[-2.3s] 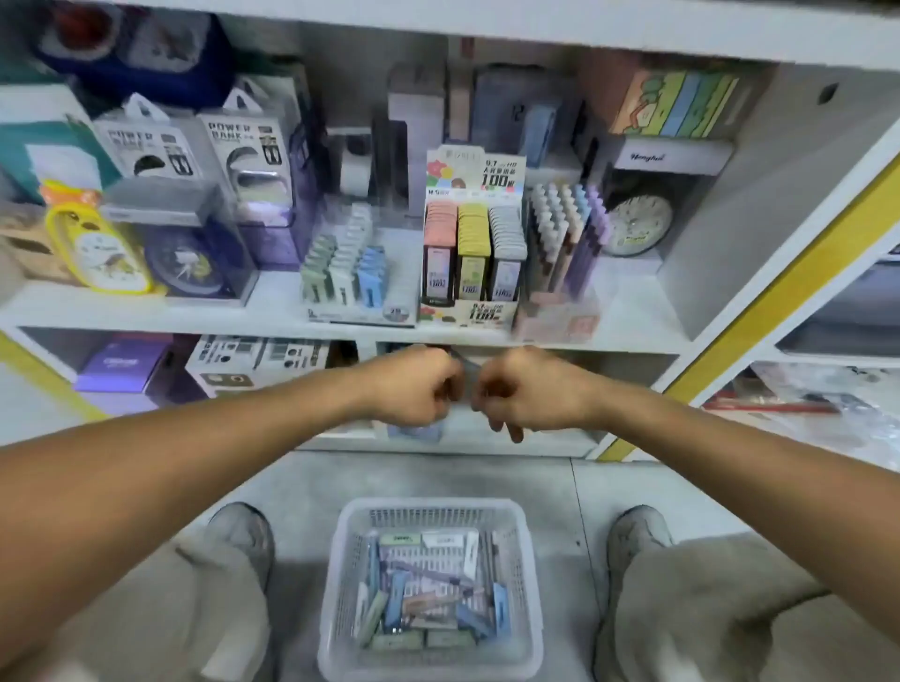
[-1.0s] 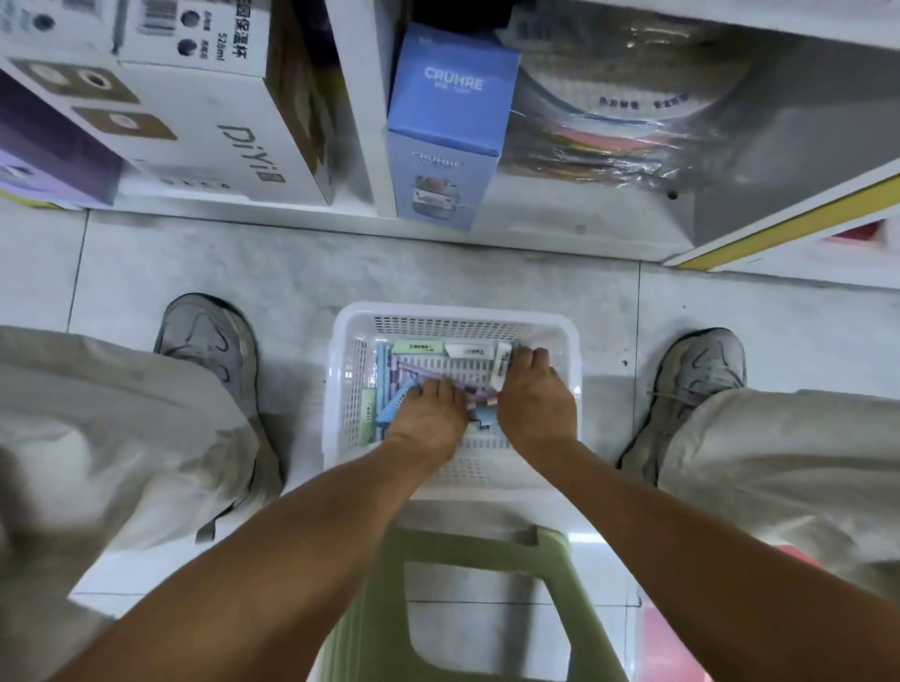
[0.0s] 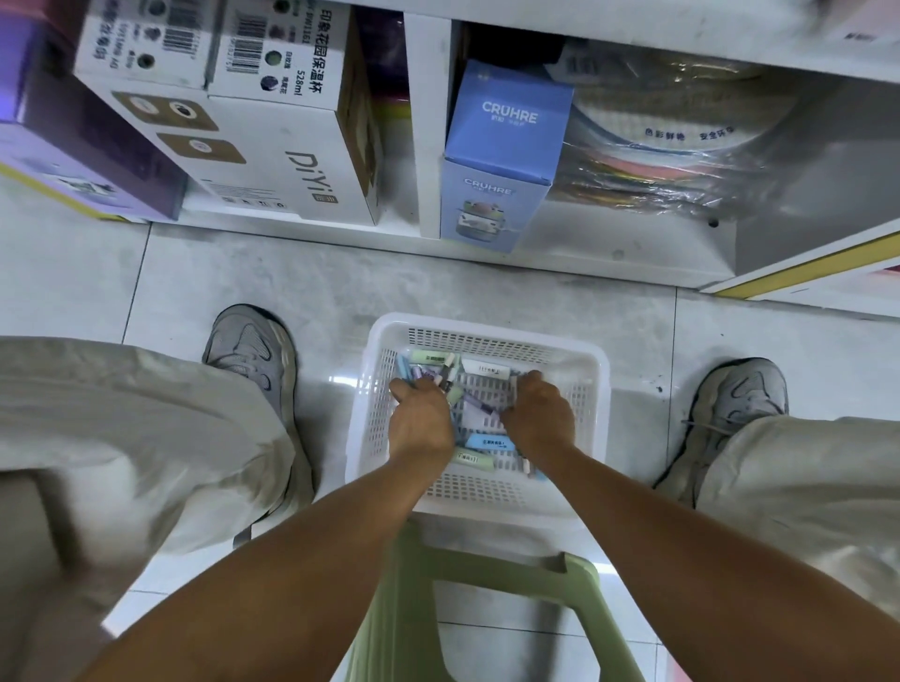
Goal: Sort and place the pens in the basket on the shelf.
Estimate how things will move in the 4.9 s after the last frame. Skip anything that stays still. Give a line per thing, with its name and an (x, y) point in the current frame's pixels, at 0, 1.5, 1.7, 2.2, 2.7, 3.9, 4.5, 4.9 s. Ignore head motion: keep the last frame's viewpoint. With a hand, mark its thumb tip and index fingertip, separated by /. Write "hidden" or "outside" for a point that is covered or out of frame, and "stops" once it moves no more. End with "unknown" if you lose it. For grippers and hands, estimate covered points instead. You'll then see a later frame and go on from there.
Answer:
bunch of pastel pens and lead cases: (439, 380) (462, 413) (483, 368) outside hidden hidden hidden hidden
white pencil lead case: hidden (550, 421) (587, 401) hidden hidden hidden hidden hidden
green pencil lead case: hidden (479, 379) (504, 326) hidden hidden hidden hidden hidden
left hand: (431, 422)/(417, 387) (494, 431)/(496, 400) (507, 400)/(515, 364) outside unknown
right hand: (516, 409)/(527, 389) (540, 405)/(537, 401) (576, 365)/(558, 351) outside unknown

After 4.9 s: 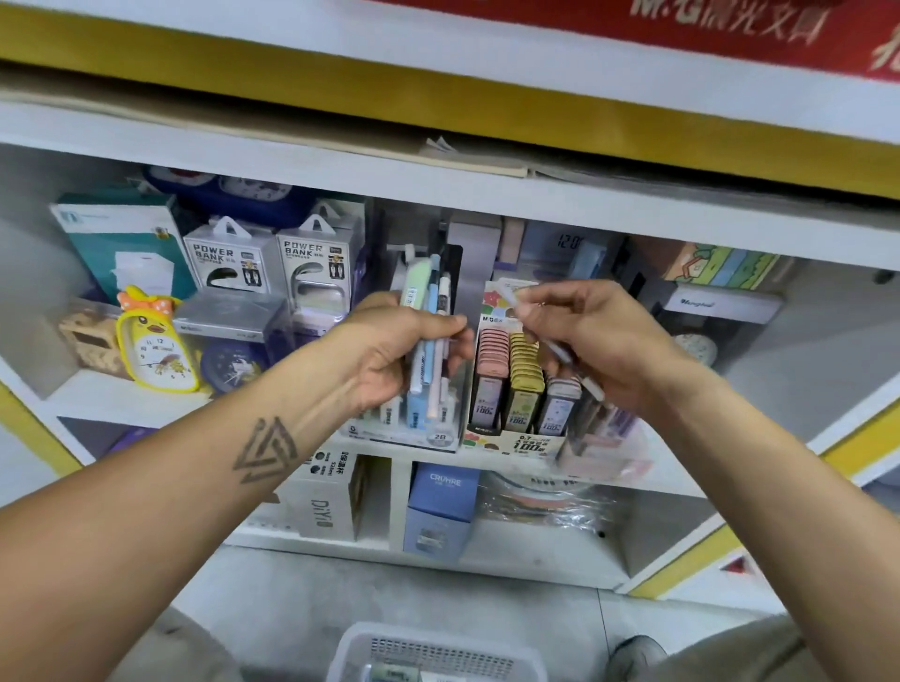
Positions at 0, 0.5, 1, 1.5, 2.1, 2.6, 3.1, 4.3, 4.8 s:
bunch of pastel pens and lead cases: (426, 337) (470, 347) (515, 375) (532, 392) (545, 393) (495, 361) (539, 384) (569, 398) (543, 385)
pale blue-gray pen: (534, 323) (562, 334) (655, 389) (634, 410) hidden hidden hidden hidden hidden
gray pen with white ends: hidden hidden hidden (547, 410) (581, 390) (559, 381) (672, 374) hidden hidden
pale pink pen: hidden hidden (517, 403) (531, 421) (552, 437) (514, 406) (552, 417) (579, 439) (685, 388)
bright blue pen: hidden hidden (515, 375) (532, 389) (550, 386) (503, 362) (545, 383) (574, 395) (555, 387)
green pencil lead case: (415, 288) (464, 301) (508, 327) (523, 343) (535, 343) (485, 317) (529, 337) (560, 352) (536, 344)
left hand: (466, 330)/(462, 325) (520, 351)/(509, 335) (552, 386)/(553, 373) (571, 410)/(565, 397) (584, 402)/(596, 393) (535, 367)/(526, 353) (582, 385)/(569, 380) (607, 411)/(613, 406) (588, 390)/(581, 392)
right hand: (518, 313)/(512, 310) (638, 313)/(636, 302) (677, 349)/(695, 336) (633, 392)/(649, 393) (596, 334)/(587, 315) (583, 404)/(583, 380) (719, 325)/(732, 313) (637, 354)/(629, 342) (719, 320)/(726, 307)

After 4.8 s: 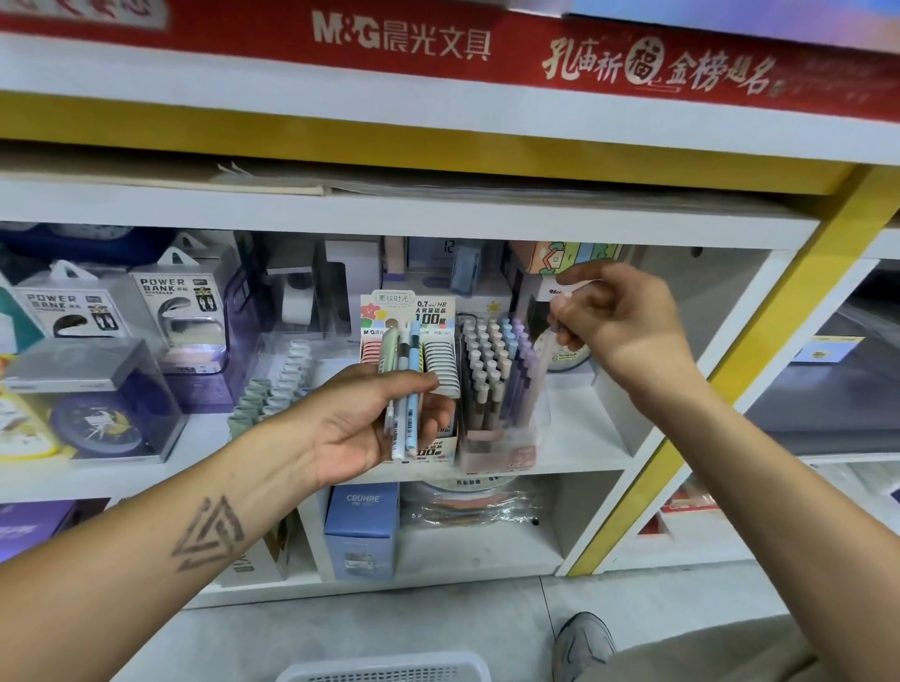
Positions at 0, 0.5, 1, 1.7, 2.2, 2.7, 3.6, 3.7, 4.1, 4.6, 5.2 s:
bunch of pastel pens and lead cases: (402, 391) (422, 398) (427, 400) (429, 400) (420, 398) (423, 405) (367, 350) (352, 346) (249, 368) (229, 378) (287, 395)
pale pink pen: (539, 373) (518, 395) (509, 401) hidden hidden hidden hidden hidden hidden hidden hidden
bright blue pen: (413, 391) (436, 397) (445, 397) (450, 397) (534, 367) (525, 380) hidden hidden hidden hidden hidden
pink pencil lead case: hidden hidden hidden hidden (438, 431) (441, 445) (409, 369) (396, 356) (354, 386) (330, 429) hidden
pale lavender-blue pen: hidden (422, 414) (418, 418) (419, 418) (419, 419) (424, 427) (382, 366) (370, 360) (263, 390) (242, 396) (310, 417)
pink pen with gray grip: hidden hidden hidden hidden hidden hidden (358, 337) (345, 331) (296, 348) (226, 372) (296, 398)
green pencil lead case: (390, 352) (406, 359) (407, 361) (410, 360) (409, 357) (411, 363) (339, 320) (322, 315) (224, 320) (193, 336) (268, 348)
left hand: (442, 390)/(442, 391) (458, 403)/(463, 401) (458, 410)/(465, 406) (462, 413)/(471, 405) (458, 408)/(473, 404) (460, 419)/(470, 405) (406, 351)/(407, 334) (384, 341)/(385, 326) (281, 355)/(292, 348) (253, 388)/(276, 376) (318, 406)/(349, 393)
right hand: (557, 305)/(561, 293) (528, 356)/(534, 349) (523, 368)/(530, 369) (509, 363)/(507, 367) (559, 305)/(559, 293) (532, 351)/(540, 343) (412, 376)/(431, 366) (400, 377)/(406, 360) (372, 373)/(360, 367) (343, 411)/(328, 415) (334, 339)/(336, 333)

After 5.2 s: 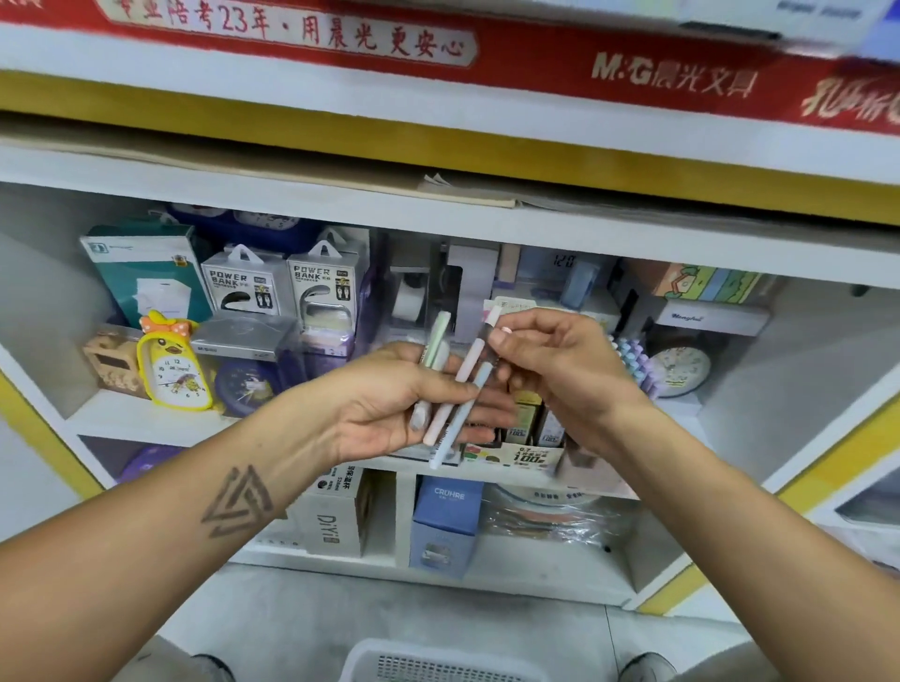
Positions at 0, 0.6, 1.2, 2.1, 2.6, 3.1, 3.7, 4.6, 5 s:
bunch of pastel pens and lead cases: (447, 387) (569, 389) (569, 394) (572, 399) (581, 403) (578, 400) (588, 408) (580, 414) (563, 386)
pale lavender-blue pen: (463, 411) (667, 407) (678, 412) (663, 424) hidden hidden hidden hidden hidden
pink pen with gray grip: (454, 391) (587, 392) (588, 398) (593, 402) (605, 407) (602, 404) (611, 415) (631, 428) (672, 419)
white pencil lead case: hidden hidden hidden hidden hidden hidden hidden (570, 447) (561, 418)
green pencil lead case: (436, 342) (555, 350) (552, 362) (556, 366) (565, 369) (564, 368) (573, 374) (588, 386) (566, 359)
left hand: (477, 402)/(500, 394) (598, 405)/(613, 396) (601, 409)/(604, 399) (603, 417)/(606, 407) (614, 423)/(617, 413) (612, 421)/(617, 409) (621, 430)/(627, 418) (633, 444)/(641, 437) (609, 411)/(600, 405)
right hand: (492, 341)/(489, 335) (688, 355)/(691, 353) (697, 383)/(711, 381) (670, 403)/(681, 405) (653, 400)/(647, 400) (645, 391)/(663, 395) (691, 387)/(687, 391) (682, 366)/(676, 357) (693, 377)/(704, 368)

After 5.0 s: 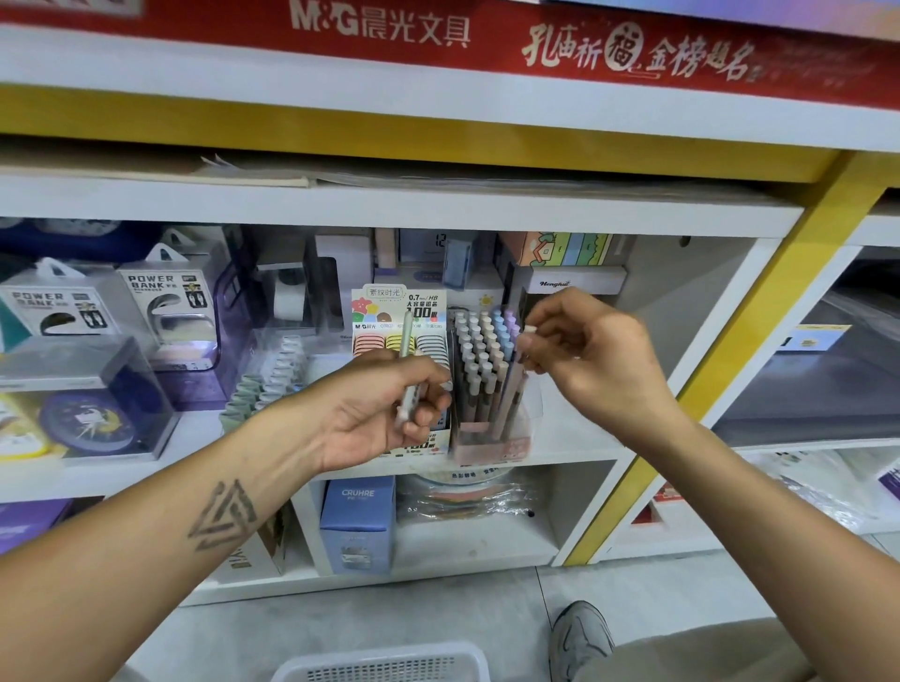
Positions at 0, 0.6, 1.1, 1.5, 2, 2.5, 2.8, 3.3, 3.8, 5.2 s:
pink pen with gray grip: (510, 384) (498, 406) hidden hidden hidden hidden hidden hidden hidden hidden
white pencil lead case: (409, 401) (420, 399) (430, 351) (412, 353) (314, 357) (320, 369) (320, 395) hidden hidden hidden
green pencil lead case: (406, 340) (406, 347) (384, 338) (329, 313) (225, 327) (180, 358) (223, 388) (251, 381) (262, 355) hidden
left hand: (453, 386)/(448, 381) (447, 397)/(469, 392) (434, 325)/(466, 318) (382, 340)/(399, 347) (264, 362)/(277, 363) (211, 350)/(204, 383) (225, 384)/(237, 392) (237, 403)/(251, 393) (247, 376)/(261, 343) (178, 436)/(253, 384)
right hand: (525, 339)/(532, 329) (504, 382)/(506, 376) (442, 380)/(449, 373) (431, 370)/(422, 350) (345, 340)/(335, 331) (326, 342)/(320, 341) (320, 376)/(312, 378) (304, 366)/(284, 354) (290, 337)/(285, 336) (257, 368)/(245, 357)

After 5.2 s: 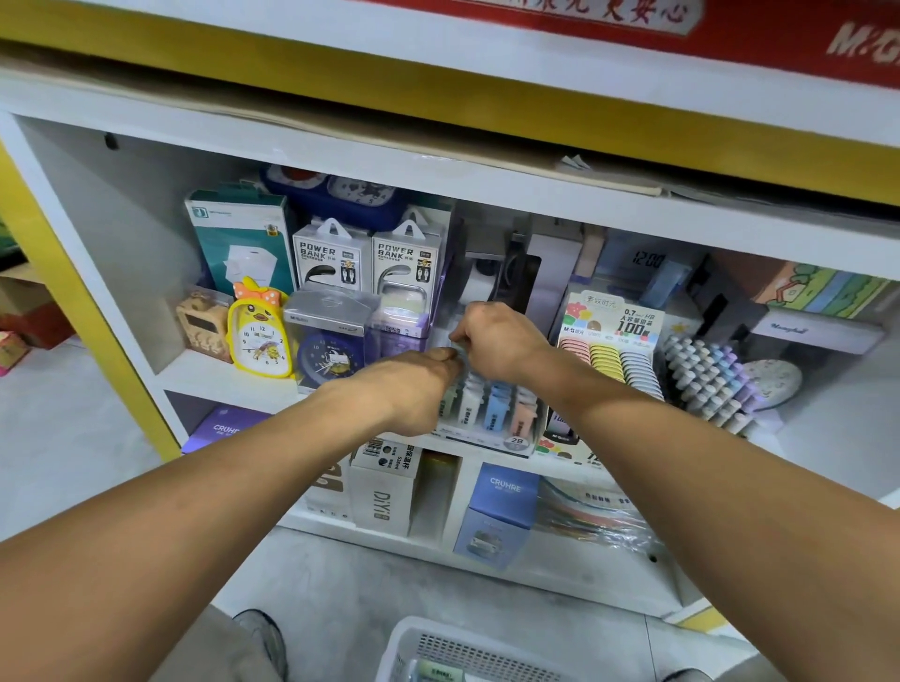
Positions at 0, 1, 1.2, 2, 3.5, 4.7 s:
bunch of blue and purple pens and lead cases: hidden outside outside outside outside (782, 573)
purple pen: hidden outside outside outside outside (686, 586)
left hand: (411, 394)/(465, 362) (485, 624)/(471, 615) outside outside outside (645, 490)/(647, 498)
right hand: (468, 349)/(455, 336) (587, 667)/(580, 673) outside outside outside (697, 563)/(696, 542)

